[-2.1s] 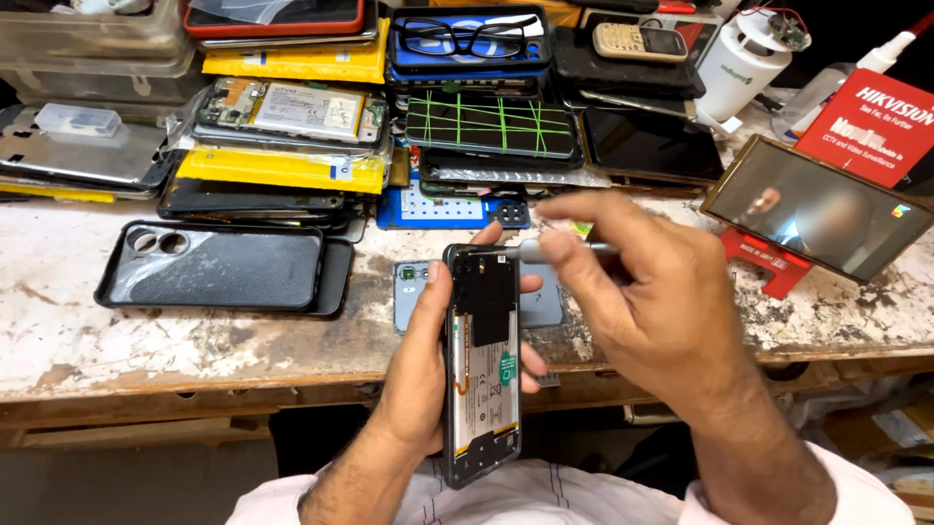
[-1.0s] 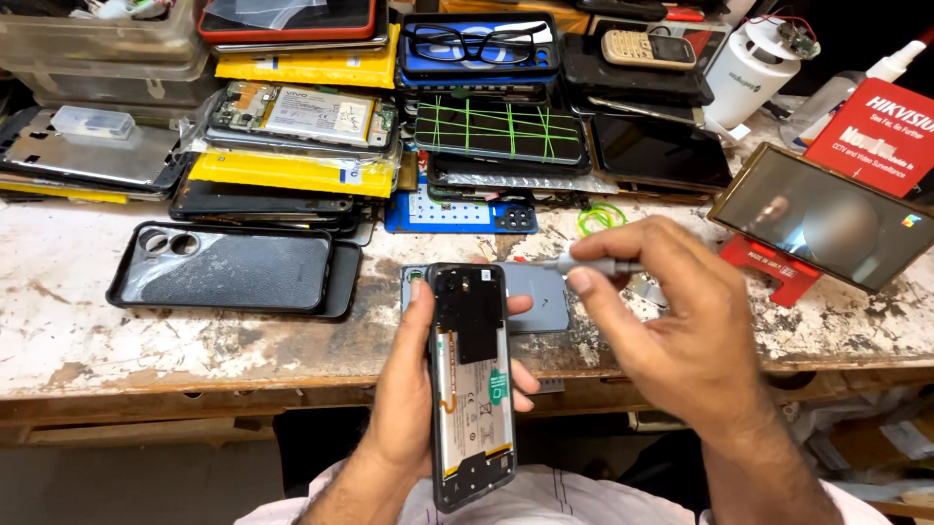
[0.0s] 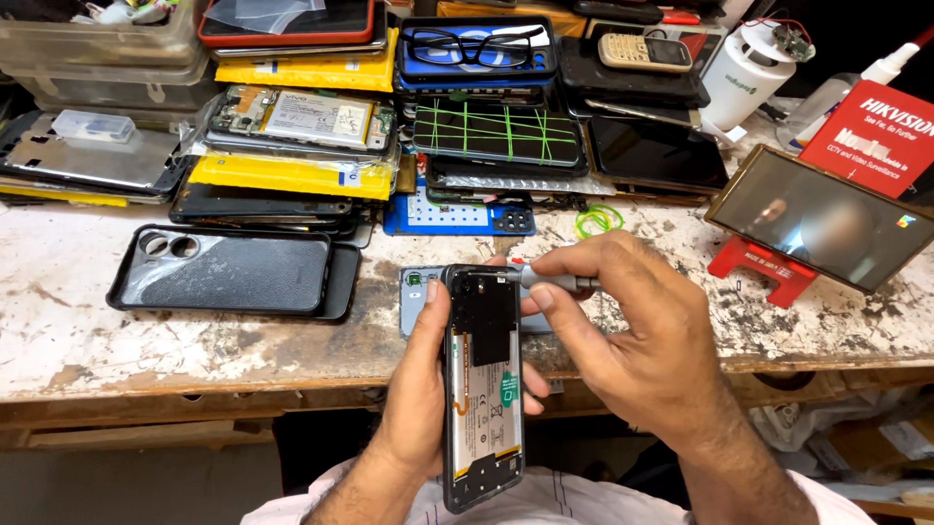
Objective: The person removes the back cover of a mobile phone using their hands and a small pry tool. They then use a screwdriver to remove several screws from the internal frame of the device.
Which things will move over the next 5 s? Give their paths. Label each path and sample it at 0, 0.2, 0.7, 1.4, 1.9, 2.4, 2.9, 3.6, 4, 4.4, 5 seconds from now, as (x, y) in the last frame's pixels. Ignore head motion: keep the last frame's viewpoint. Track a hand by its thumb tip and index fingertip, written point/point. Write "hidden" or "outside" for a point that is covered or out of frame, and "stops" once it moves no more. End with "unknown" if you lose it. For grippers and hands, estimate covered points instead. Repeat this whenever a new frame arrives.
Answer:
silver precision screwdriver: (549, 279) (556, 274) (556, 275) (586, 288) (545, 293) (545, 292) (556, 266) (554, 269) (581, 262) (567, 293) (539, 330)
left hand: (425, 288)/(504, 265) (425, 287)/(502, 266) (422, 289)/(497, 263) (424, 290)/(523, 291) (439, 287)/(504, 252) (443, 290)/(500, 253) (440, 286)/(502, 254) (444, 283)/(506, 248) (428, 285)/(496, 255) (436, 288)/(543, 310) (426, 282)/(540, 291)
right hand: (544, 295)/(549, 266) (551, 288)/(556, 263) (551, 289)/(558, 265) (570, 300)/(573, 279) (546, 311)/(551, 280) (535, 303)/(549, 269) (529, 286)/(554, 224) (527, 302)/(555, 232) (596, 282)/(591, 266) (560, 306)/(555, 289) (550, 347)/(553, 320)

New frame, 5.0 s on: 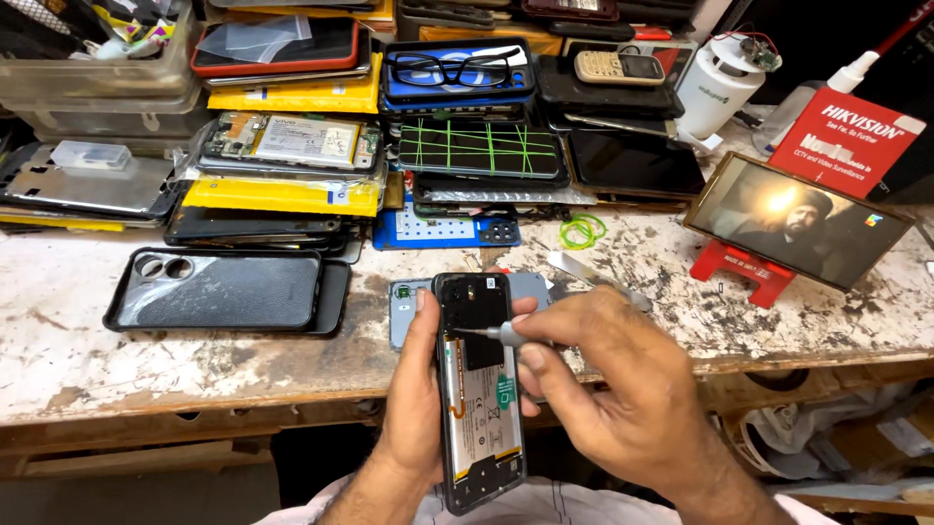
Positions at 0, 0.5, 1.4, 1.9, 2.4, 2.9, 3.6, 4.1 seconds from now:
silver precision screwdriver: (522, 335) (512, 342) (525, 313) (574, 291) (548, 304) (503, 315) (515, 299) (523, 284)
left hand: (415, 294)/(526, 300) (424, 300)/(518, 303) (421, 292)/(512, 308) (395, 298)/(494, 296) (407, 301)/(511, 309) (414, 300)/(517, 319) (418, 300)/(515, 313) (418, 294)/(516, 313)
right hand: (534, 352)/(534, 326) (513, 345)/(516, 320) (518, 335)/(524, 283) (586, 306)/(576, 290) (560, 316)/(549, 295) (524, 331)/(512, 305) (507, 328)/(522, 275) (520, 315)/(528, 254)

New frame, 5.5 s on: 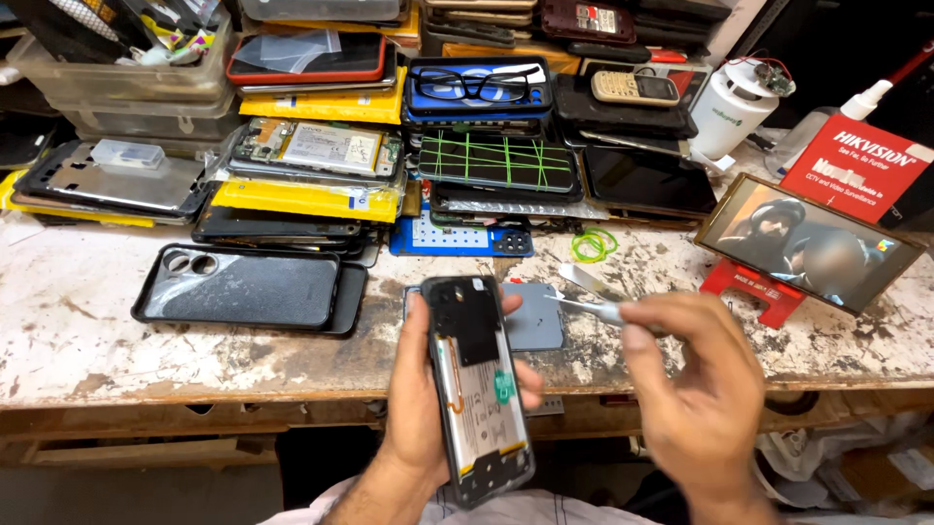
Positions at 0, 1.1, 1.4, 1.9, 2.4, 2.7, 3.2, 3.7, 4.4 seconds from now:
black smartphone with exposed battery: (477, 389) (411, 281) (416, 283) (411, 285) (407, 283) (414, 285) (421, 286) (428, 285) (438, 275)
silver precision screwdriver: (617, 314) (549, 351) (544, 349) (546, 346) (546, 348) (544, 351) (545, 338) (555, 328) (580, 320)
left hand: (405, 302)/(501, 295) (339, 275)/(446, 247) (351, 279)/(449, 251) (340, 276)/(445, 249) (324, 271)/(438, 243) (339, 278)/(448, 249) (359, 278)/(452, 251) (362, 277)/(458, 250) (384, 265)/(467, 244)
right hand: (633, 332)/(632, 313) (556, 359)/(560, 344) (549, 357)/(554, 344) (550, 352)/(555, 336) (547, 356)/(554, 338) (543, 355)/(551, 338) (542, 354)/(545, 309) (549, 331)/(549, 291) (590, 340)/(582, 319)

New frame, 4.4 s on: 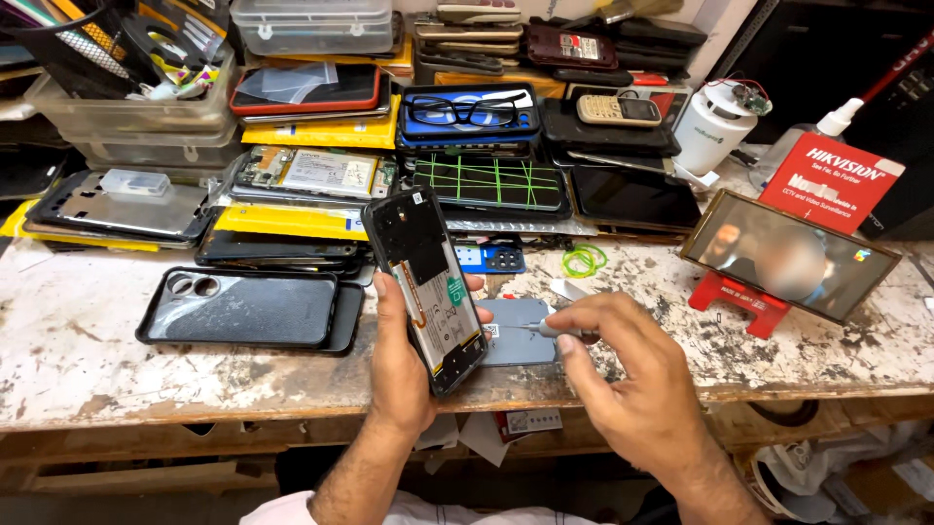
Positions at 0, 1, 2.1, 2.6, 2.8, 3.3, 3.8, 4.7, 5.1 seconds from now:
black smartphone with exposed battery: (426, 290) (423, 295) (426, 289) (421, 285) (414, 287) (453, 303) (420, 294) stops
silver precision screwdriver: (559, 330) (540, 364) (545, 345) (544, 346) (547, 350) (538, 341) (528, 381) (522, 370) (522, 372)
left hand: (374, 282)/(454, 261) (359, 278)/(453, 267) (369, 277)/(462, 266) (362, 271)/(457, 261) (357, 274)/(450, 261) (406, 282)/(481, 279) (356, 275)/(453, 263) (361, 276)/(453, 263) (364, 276)/(453, 262)
right hand: (569, 348)/(561, 328) (548, 381)/(544, 357) (545, 357)/(544, 320) (537, 353)/(541, 329) (550, 362)/(549, 346) (539, 356)/(540, 339) (530, 396)/(528, 374) (521, 396)/(518, 351) (534, 357)/(522, 321)

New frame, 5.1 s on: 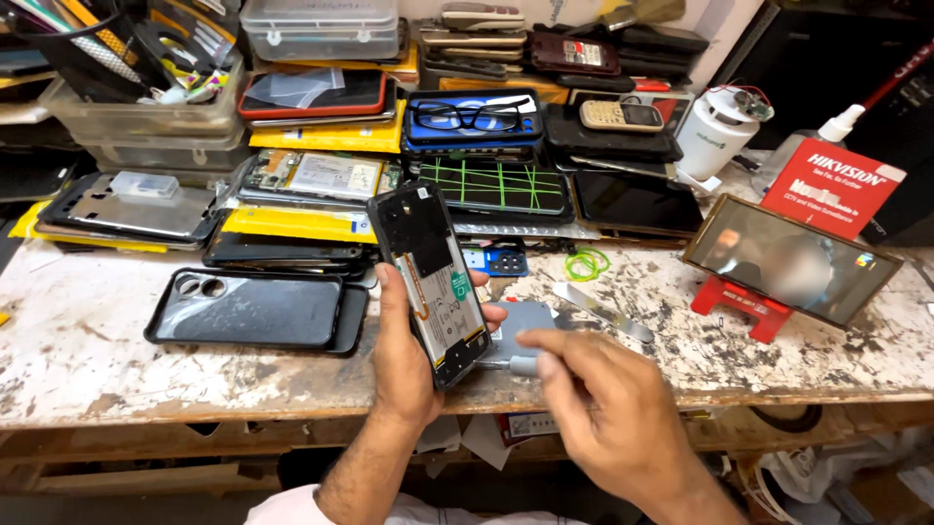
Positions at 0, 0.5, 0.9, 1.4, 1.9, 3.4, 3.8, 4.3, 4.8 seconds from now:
black smartphone with exposed battery: (430, 284) (428, 280) (453, 303) (441, 292) (435, 290) (427, 282) stops
silver precision screwdriver: (530, 366) (529, 357) (541, 335) (544, 371) (519, 383) (518, 370) (517, 361) (524, 365) (524, 366)
left hand: (376, 269)/(463, 258) (374, 266)/(459, 255) (408, 285)/(480, 277) (386, 270)/(474, 268) (377, 275)/(469, 265) (372, 267)/(460, 256) (366, 263)/(458, 253) (364, 266)/(452, 251) (372, 267)/(454, 249)
right hand: (542, 352)/(531, 316) (536, 369)/(528, 346) (542, 348)/(539, 331) (551, 389)/(548, 364) (520, 403)/(521, 370) (530, 363)/(524, 336) (528, 390)/(520, 370) (530, 383)/(525, 362) (527, 382)/(522, 360)

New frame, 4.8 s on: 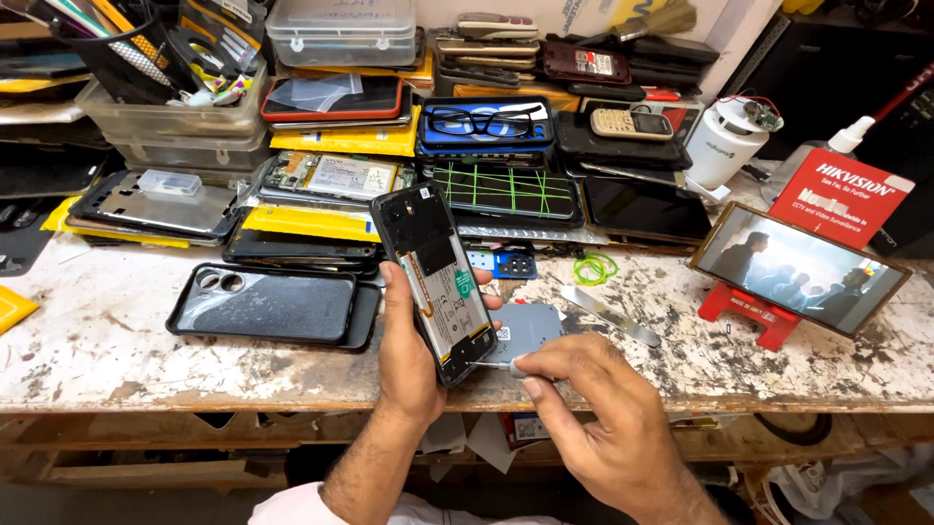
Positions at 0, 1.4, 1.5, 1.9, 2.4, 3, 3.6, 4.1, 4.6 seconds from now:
black smartphone with exposed battery: (435, 283) (436, 280) (439, 284) (433, 281) (436, 283) (444, 273) (413, 277) (395, 280) (398, 278)
silver precision screwdriver: (530, 369) (531, 358) (528, 365) (548, 355) (525, 372) (476, 370) (525, 321) (570, 316) (514, 379)
left hand: (383, 269)/(462, 254) (388, 269)/(466, 254) (389, 268)/(466, 255) (386, 265)/(461, 251) (389, 271)/(461, 255) (409, 272)/(482, 271) (371, 277)/(435, 247) (328, 286)/(420, 239) (334, 291)/(428, 241)
right hand: (532, 385)/(528, 363) (525, 380)/(532, 350) (527, 375)/(526, 355) (550, 368)/(555, 349) (502, 369)/(507, 346) (489, 383)/(482, 348) (520, 331)/(523, 304) (545, 312)/(535, 313) (521, 386)/(532, 364)

